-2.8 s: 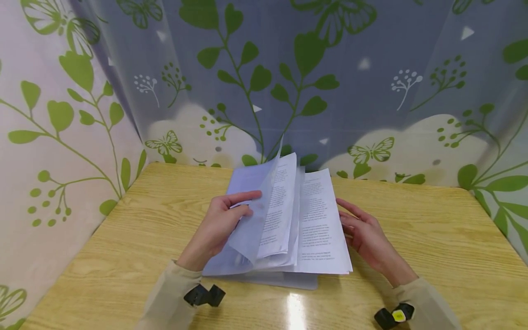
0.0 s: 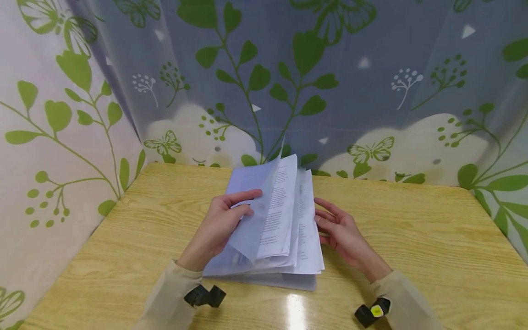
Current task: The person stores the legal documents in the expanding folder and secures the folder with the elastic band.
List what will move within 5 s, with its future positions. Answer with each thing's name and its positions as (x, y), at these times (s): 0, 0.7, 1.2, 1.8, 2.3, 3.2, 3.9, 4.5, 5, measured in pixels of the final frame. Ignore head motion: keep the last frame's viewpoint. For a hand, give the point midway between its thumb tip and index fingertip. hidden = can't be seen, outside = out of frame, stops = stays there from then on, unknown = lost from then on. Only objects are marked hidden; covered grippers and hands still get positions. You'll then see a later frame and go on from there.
left hand: (257, 200) (258, 201) (258, 201) (260, 202) (263, 205) (274, 214) (286, 222) (293, 229) (299, 234)
right hand: (313, 206) (310, 206) (307, 206) (304, 208) (303, 211) (310, 217) (323, 220) (338, 216) (331, 220)

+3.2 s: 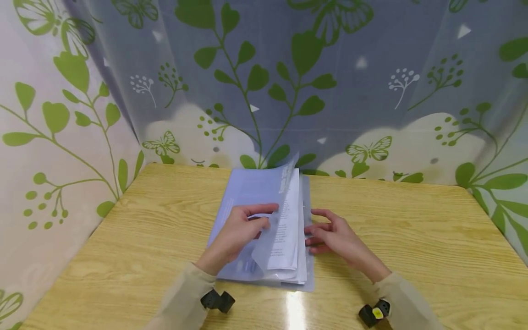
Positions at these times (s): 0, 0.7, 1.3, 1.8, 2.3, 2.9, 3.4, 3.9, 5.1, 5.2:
left hand: (273, 214) (284, 222) (292, 229) (297, 234) (303, 242) (291, 250) (282, 249) stops
right hand: (308, 217) (322, 219) (336, 215) (330, 220) (328, 221) (325, 224) (319, 220) (310, 217) (296, 218) (295, 218)

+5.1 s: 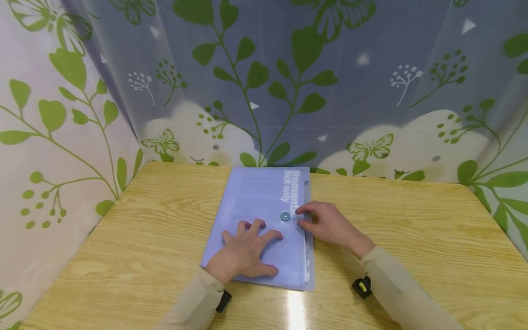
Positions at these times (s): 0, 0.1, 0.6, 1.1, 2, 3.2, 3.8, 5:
right hand: (296, 216) (296, 216) (293, 217) (292, 216) (290, 215) (285, 215) stops

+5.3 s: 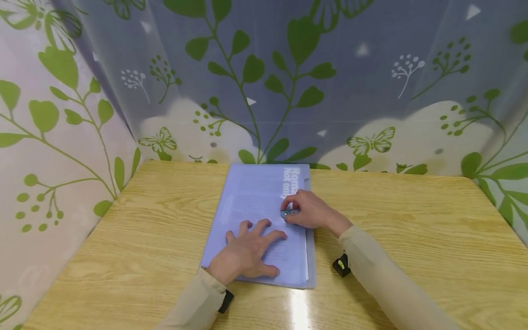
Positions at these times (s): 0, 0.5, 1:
right hand: (284, 213) (297, 210) (304, 213)

